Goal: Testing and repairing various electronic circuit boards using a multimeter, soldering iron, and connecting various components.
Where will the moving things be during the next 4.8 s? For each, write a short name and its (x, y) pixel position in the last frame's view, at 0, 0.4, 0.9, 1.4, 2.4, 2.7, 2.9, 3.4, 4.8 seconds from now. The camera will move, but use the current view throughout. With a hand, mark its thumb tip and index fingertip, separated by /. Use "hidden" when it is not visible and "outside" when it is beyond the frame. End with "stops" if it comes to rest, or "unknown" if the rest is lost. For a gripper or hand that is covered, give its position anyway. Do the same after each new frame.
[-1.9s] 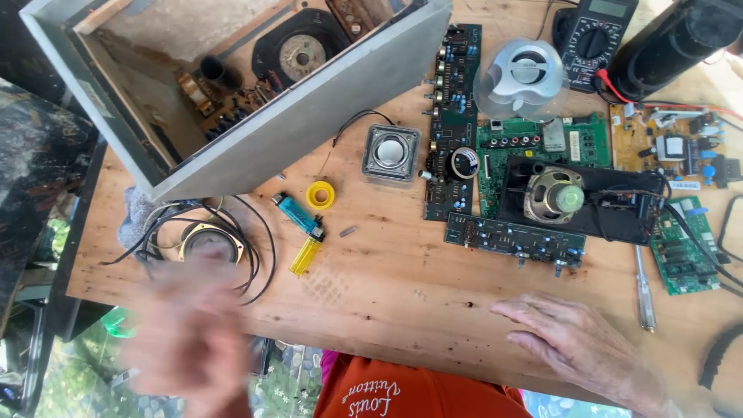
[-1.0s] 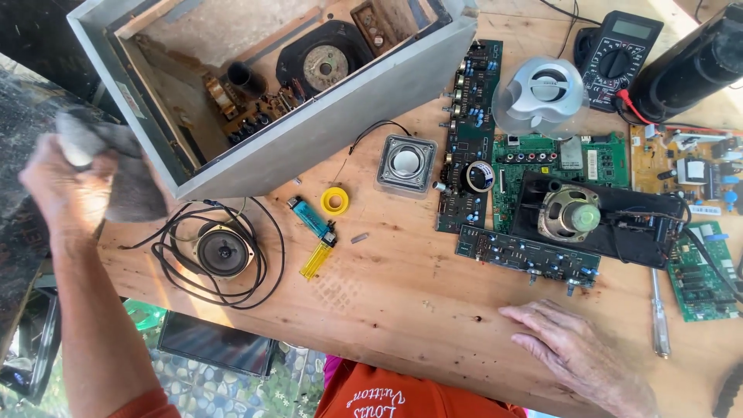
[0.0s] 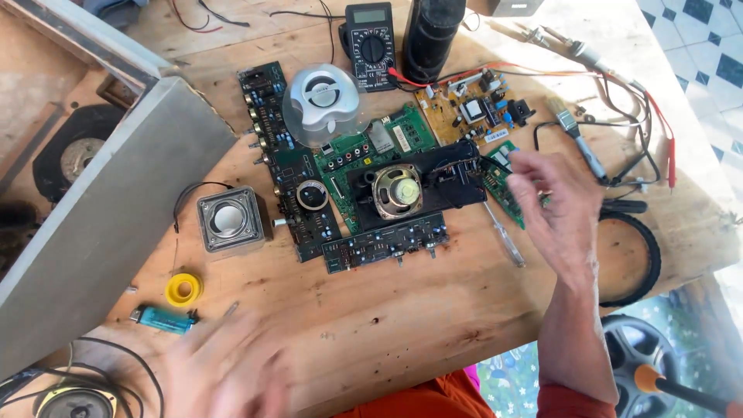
black panel with speaker driver: (416, 187) (416, 188) (418, 183) (435, 232) (412, 297) (412, 297) (412, 297) (412, 297) (391, 218)
left hand: (319, 348)/(318, 316) (397, 241)/(379, 179) (389, 223)/(380, 161) (409, 274)/(380, 217) (372, 238)/(367, 206) (377, 234)/(365, 195) (361, 219)/(361, 190) (352, 201)/(361, 184) (331, 265)/(322, 226)
right hand: (506, 177)/(507, 156) (447, 185)/(449, 146) (452, 168)/(455, 156) (469, 214)/(472, 189) (444, 196)/(430, 176) (432, 210)/(421, 170) (425, 208)/(420, 169) (420, 203)/(418, 170) (440, 220)/(453, 195)

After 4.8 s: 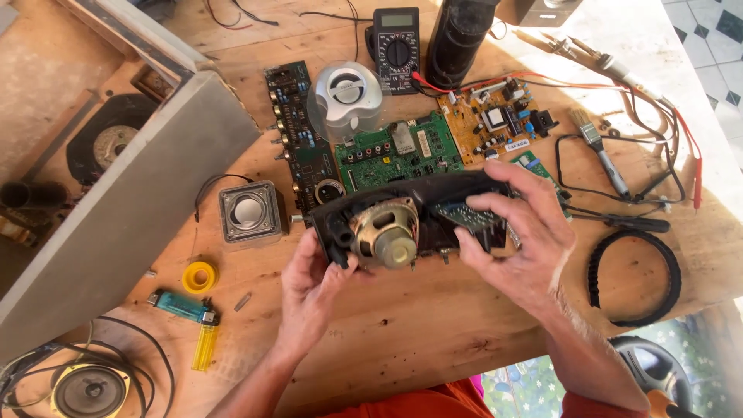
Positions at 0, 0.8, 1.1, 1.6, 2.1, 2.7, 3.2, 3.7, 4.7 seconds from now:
black panel with speaker driver: (409, 221) outside (304, 17) (304, 31) stops
left hand: (348, 263)/(341, 225) (364, 275)/(372, 265) (366, 274)/(375, 266) (357, 267)/(366, 259) (356, 274)/(365, 263) (375, 286)/(385, 274) (368, 280)/(385, 271) (400, 223)/(403, 188) (403, 226)/(404, 189)
right hand: (458, 225)/(473, 200) outside (327, 0)/outside (323, 7)/outside outside (581, 92)/(576, 81) (578, 88)/(586, 83) (465, 149)/(457, 140) (416, 185)/(429, 174)

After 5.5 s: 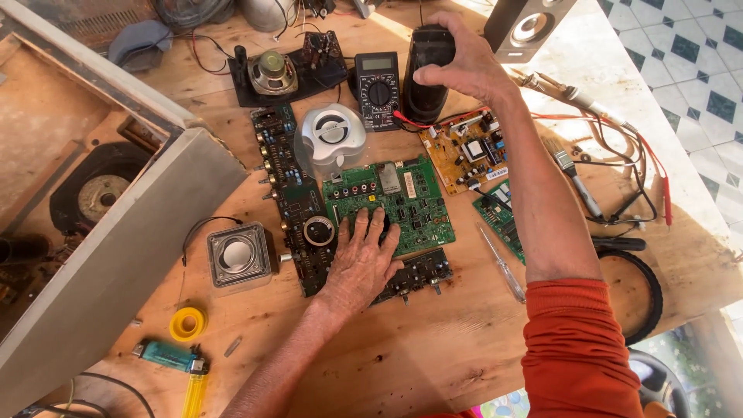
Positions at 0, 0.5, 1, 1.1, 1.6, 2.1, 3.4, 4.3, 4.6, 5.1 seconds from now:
black box speaker: (526, 28) (526, 28) (529, 7) (530, 14) (559, 29) stops
rounded black speaker: (427, 75) (432, 78) (432, 78) (432, 78) (432, 78) (437, 48) (453, 48) stops
red and black multimeter leads: (592, 118) (592, 118) (592, 118) (592, 118) (592, 118) (592, 118) (634, 126) (590, 107) (587, 85) (552, 81)
left hand: (400, 261)/(394, 225) (401, 261)/(395, 226) (403, 260)/(396, 224) (402, 258)/(396, 225) (400, 259)/(396, 226) (400, 259)/(397, 226) (409, 300)/(414, 266) (463, 256)/(460, 244) (486, 195)/(500, 194) (585, 162)/(560, 111)
right hand: (422, 78)/(426, 27) outside (533, 0)/outside (535, 5)/outside (432, 58)/(453, 3) (429, 39)/outside (556, 84)/(567, 104) (594, 102)/(591, 108) (591, 73)/(587, 81) (559, 92)/(552, 80)

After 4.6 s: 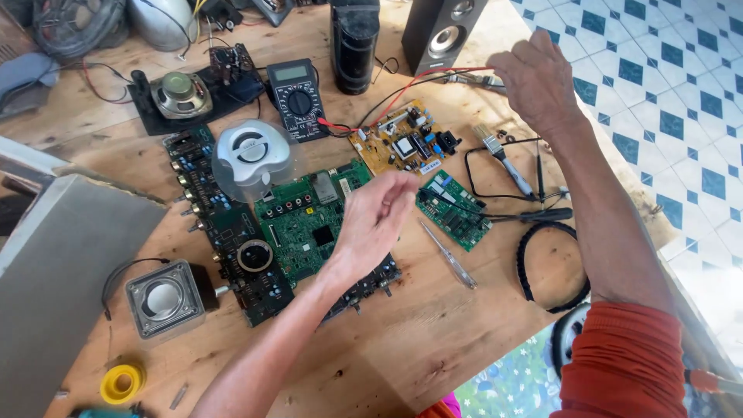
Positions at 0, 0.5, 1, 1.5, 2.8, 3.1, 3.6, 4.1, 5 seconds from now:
red and black multimeter leads: (493, 71) (450, 74) (435, 103) (458, 134) (342, 269) (352, 263) stops
black ring-shaped band: (555, 267) (555, 267) (555, 267) (555, 267) (562, 272) (512, 311) outside outside outside
left hand: (407, 194)/(420, 191) (497, 147)/(470, 99) (479, 70)/(506, 82) (406, 102)/(449, 124) (378, 374)/(388, 369) (375, 392)/(389, 365) outside outside outside
right hand: (495, 59)/(493, 67) (457, 83)/(451, 72) (474, 157)/(531, 35) (511, 179)/(478, 193) (594, 252)/(598, 245) (543, 264)/(547, 256) outside/(300, 397) (344, 311)/(338, 306) (392, 277)/(385, 272)

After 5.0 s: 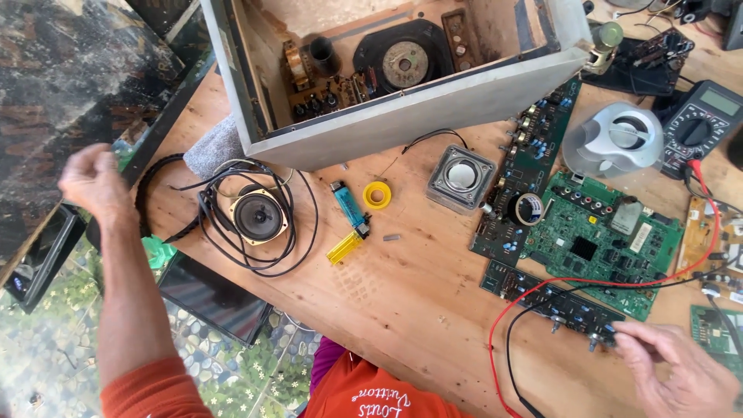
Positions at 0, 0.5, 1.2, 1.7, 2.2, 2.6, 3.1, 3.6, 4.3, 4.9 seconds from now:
gray soldering iron: outside outside outside outside outside outside outside outside (684, 399) outside
left hand: (110, 160)/(107, 145) (216, 217)/(214, 214) (566, 406)/(592, 399) (560, 388)/(558, 392) (566, 387)/(561, 394) (569, 394)/(564, 395) outside outside (723, 407)/outside (702, 389)/(659, 396)
right hand: (625, 332)/(622, 322) outside outside outside outside outside outside outside outside outside

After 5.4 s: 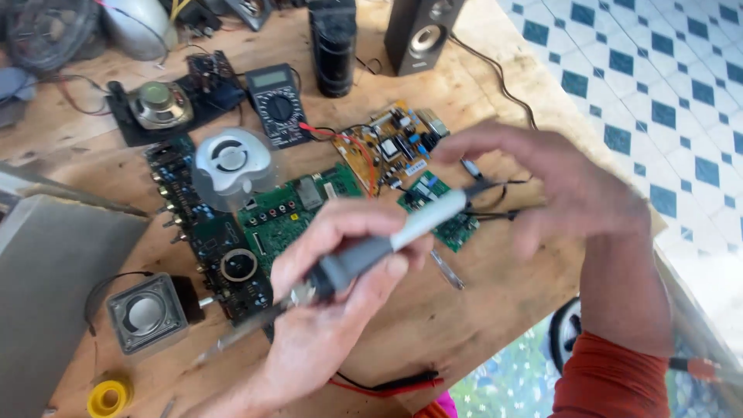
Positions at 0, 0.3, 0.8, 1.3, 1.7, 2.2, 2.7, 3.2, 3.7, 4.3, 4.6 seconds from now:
gray soldering iron: (354, 260) (379, 202) (460, 280) (431, 201) (501, 195) (510, 327) (447, 333) (434, 311) (449, 307) stops
black-handled screwdriver: (502, 215) (502, 215) (502, 215) (528, 219) (524, 221) (518, 223) stops
black cable with white connectors: (480, 223) (480, 223) (480, 223) (480, 223) (480, 223) (480, 223) (480, 223) (480, 223) (486, 223) (485, 249) (480, 225)
left hand: (401, 259)/(400, 236) (429, 212)/(433, 167) (467, 292)/(474, 278) (457, 209)/(474, 179) (523, 215)/(556, 176) (502, 354)/(514, 336) (447, 329)/(448, 342) (428, 311)/(446, 340) (452, 365)/(449, 378) (464, 251)/(480, 223) (443, 225)/(457, 226)
right hand: (506, 225)/(445, 140) (564, 67)/(562, 60) (613, 194)/(606, 177) (521, 229)/(525, 215) (566, 219)/(568, 225) (508, 286)/(501, 233) (588, 220)/(587, 217) (578, 245)/(566, 222) (542, 230)/(518, 225) (510, 231)/(496, 225) (553, 227)/(549, 220)

